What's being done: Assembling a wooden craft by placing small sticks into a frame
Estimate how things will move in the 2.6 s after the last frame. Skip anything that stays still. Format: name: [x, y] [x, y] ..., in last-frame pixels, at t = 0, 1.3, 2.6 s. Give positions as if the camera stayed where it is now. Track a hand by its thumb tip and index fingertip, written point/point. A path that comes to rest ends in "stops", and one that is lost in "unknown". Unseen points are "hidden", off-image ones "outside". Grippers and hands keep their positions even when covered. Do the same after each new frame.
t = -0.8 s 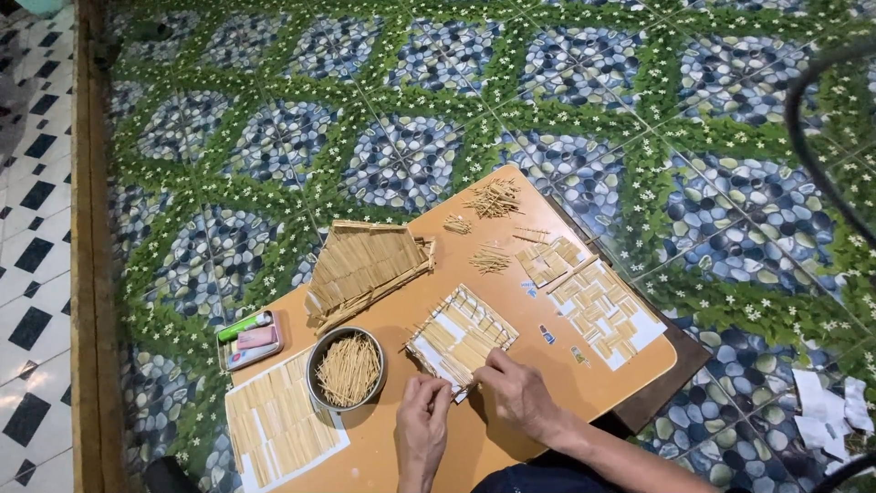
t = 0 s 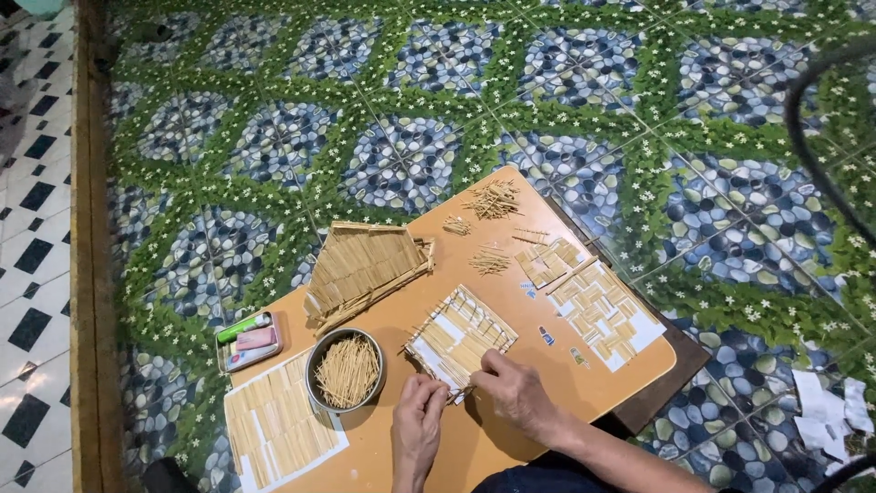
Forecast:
left hand: [444, 388]/[451, 394] [448, 390]/[453, 388] [461, 393]/[444, 401]

